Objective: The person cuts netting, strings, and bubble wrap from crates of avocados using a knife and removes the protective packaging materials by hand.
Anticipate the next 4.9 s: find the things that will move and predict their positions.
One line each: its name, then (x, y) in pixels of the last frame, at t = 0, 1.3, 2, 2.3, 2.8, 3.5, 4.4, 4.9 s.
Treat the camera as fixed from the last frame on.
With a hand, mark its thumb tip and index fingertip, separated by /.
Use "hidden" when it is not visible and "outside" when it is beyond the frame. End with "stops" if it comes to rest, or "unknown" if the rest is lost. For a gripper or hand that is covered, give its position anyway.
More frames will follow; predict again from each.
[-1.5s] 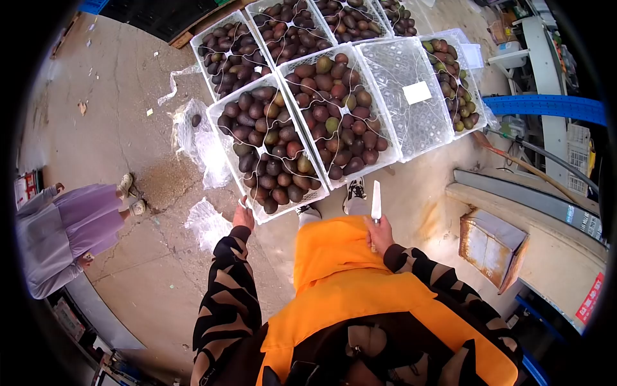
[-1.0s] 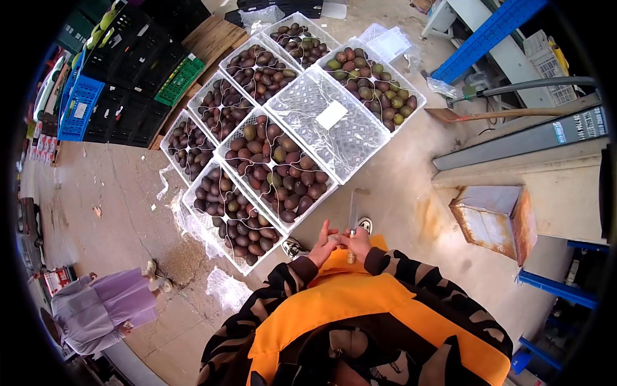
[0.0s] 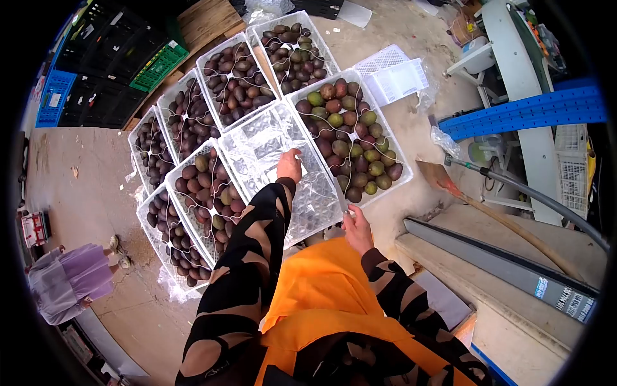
knife with wooden handle: (342, 201) (309, 130) (294, 116) (274, 101) (261, 102) (248, 116) (242, 178) (242, 183)
bubble wrap sheet with white label: (278, 169) (277, 168) (273, 166) (275, 163) (265, 166) (263, 168) (274, 168) (274, 168)
left hand: (296, 162)/(299, 154) (271, 135)/(273, 129) (281, 146)/(279, 143) (274, 121)/(259, 120) (263, 140)/(250, 133) (255, 169)/(240, 161) (213, 201)/(213, 200) (200, 166)/(203, 167)
right hand: (345, 215)/(347, 207) (315, 141)/(317, 131) (301, 120)/(295, 111) (283, 103)/(277, 102) (273, 102)/(265, 100) (259, 125)/(258, 117) (248, 187)/(247, 175) (242, 193)/(244, 183)

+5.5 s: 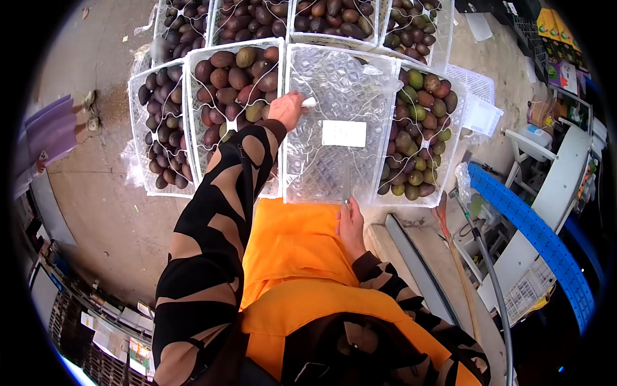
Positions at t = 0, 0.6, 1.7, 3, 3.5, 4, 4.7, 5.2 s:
knife with wooden handle: (347, 191) (322, 205) (342, 224) (304, 219) (316, 219) (303, 218) (319, 210) (337, 245)
left hand: (307, 107)/(301, 99) (298, 158)/(294, 149) (289, 183)/(294, 181) (283, 179)/(281, 172) (306, 182)/(299, 190) (306, 189)/(298, 195) (318, 188)/(311, 191) (354, 203)/(367, 198)
right hand: (344, 206)/(347, 195) (319, 222)/(322, 211) (335, 238)/(335, 235) (296, 236)/(299, 228) (310, 232)/(309, 227) (295, 228)/(292, 226) (315, 216)/(312, 215) (327, 253)/(324, 250)

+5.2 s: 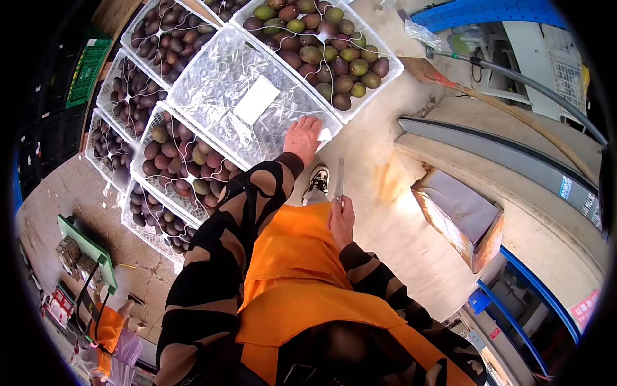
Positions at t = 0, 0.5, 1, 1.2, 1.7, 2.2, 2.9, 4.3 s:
knife with wooden handle: (339, 183) (323, 113) (309, 90) (324, 107) (334, 90) (336, 109) (352, 113) (364, 110)
bubble wrap sheet with white label: (251, 101) (245, 105) (245, 110) (253, 101) (241, 109) (238, 105) (238, 109) (246, 94)
left hand: (314, 137)/(318, 123) (307, 123)/(293, 113) (299, 123)/(295, 125) (293, 116)/(288, 118) (106, 187)/(118, 198) (225, 269)/(225, 275) (280, 108)/(273, 99) (267, 137)/(275, 152)
right hand: (334, 199)/(335, 198) (338, 124)/(336, 115) (322, 94)/(319, 88) (339, 114)/(334, 108) (347, 105)/(345, 97) (336, 129)/(341, 137) (345, 131)/(350, 141) (362, 129)/(367, 137)

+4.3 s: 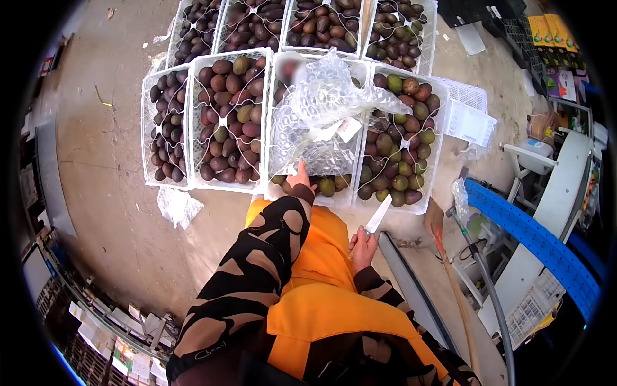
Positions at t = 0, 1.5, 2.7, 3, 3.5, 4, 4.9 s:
knife with wooden handle: (376, 218) (302, 167) (374, 167) (321, 69) (373, 146) (327, 218) (268, 259)
bubble wrap sheet with white label: (320, 116) (328, 124) (293, 139) (283, 108) (102, 102) (133, 200) (186, 217)
left hand: (301, 160)/(293, 173) (290, 191)/(305, 189) (163, 223)/(168, 226) (100, 141)/(127, 120) unknown
right hand: (362, 228)/(359, 235) (292, 184)/(304, 183) (348, 176)/(355, 183) (314, 91)/(326, 87) (359, 151)/(353, 157) (309, 221)/(308, 227) (254, 265)/(258, 268)

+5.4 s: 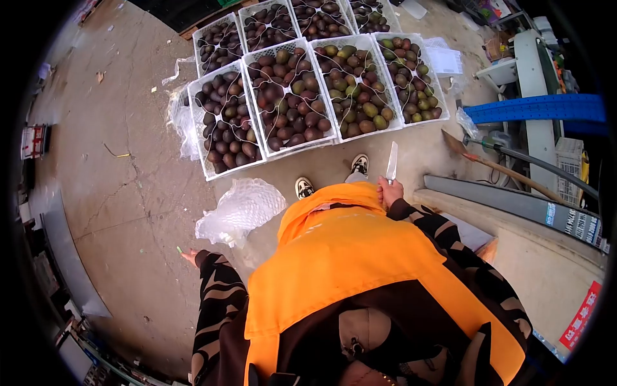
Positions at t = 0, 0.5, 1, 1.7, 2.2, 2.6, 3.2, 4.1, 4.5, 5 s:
knife with wooden handle: (391, 166) (280, 168) (364, 144) (441, 100) (416, 61) (413, 75) (430, 46) outside (415, 6) outside
white crate of green and brown avocados: (411, 79) (411, 79) (411, 79) (411, 79) (407, 77) (405, 81) (420, 59) (374, 5) stops
left hand: (191, 245)/(184, 247) (263, 180)/(276, 181) (353, 164)/(353, 154) (411, 128)/(412, 131) (406, 135)/(413, 142) (410, 130)/(411, 136) (437, 110)/(435, 112) (374, 31)/(377, 35) (373, 32)/(376, 37) (379, 34)/(375, 35)
right hand: (379, 176)/(379, 183) (277, 195)/(279, 194) (353, 157)/(354, 163) (437, 102)/(430, 109) (423, 69)/(420, 63) (409, 70)/(413, 73) (428, 45)/(431, 50) outside (410, 9)/(411, 12) outside

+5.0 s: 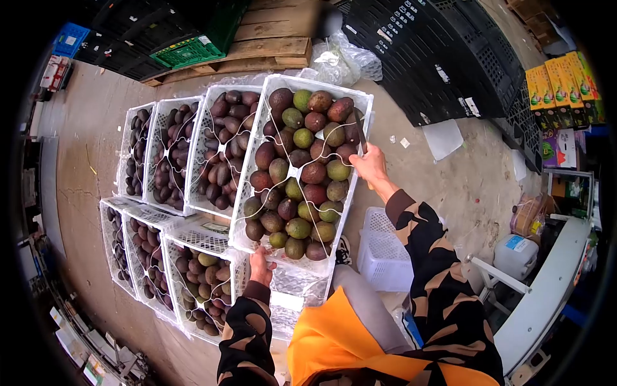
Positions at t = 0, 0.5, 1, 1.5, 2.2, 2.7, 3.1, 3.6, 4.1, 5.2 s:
knife with wooden handle: (362, 137) (371, 131) (381, 309) (341, 309) (342, 297) (328, 294) (326, 299) (341, 316) (275, 259) (248, 256)
white crate of green and brown avocados: (303, 172) (308, 163) (298, 231) stops
second bubble wrap sheet with white label: (294, 297) (294, 297) (294, 297) (291, 293) (298, 292) (297, 300) (297, 302) (288, 294) (294, 289) (279, 303)
left hand: (265, 250)/(264, 245) (283, 240)/(285, 240) (295, 326)/(289, 318) (298, 295)/(300, 290) (311, 278)/(315, 270) (311, 283)/(308, 281) (312, 284)/(308, 282) (278, 329)/(274, 331) (277, 264)/(267, 265) (264, 277)/(265, 275)
right hand: (354, 155)/(360, 155) (356, 131)/(365, 137) (383, 307)/(379, 306) (337, 318)/(340, 318) (340, 309)/(340, 312) (327, 305)/(333, 304) (322, 309)/(327, 309) (335, 326)/(337, 322) (289, 263)/(290, 256) (255, 265)/(256, 261)

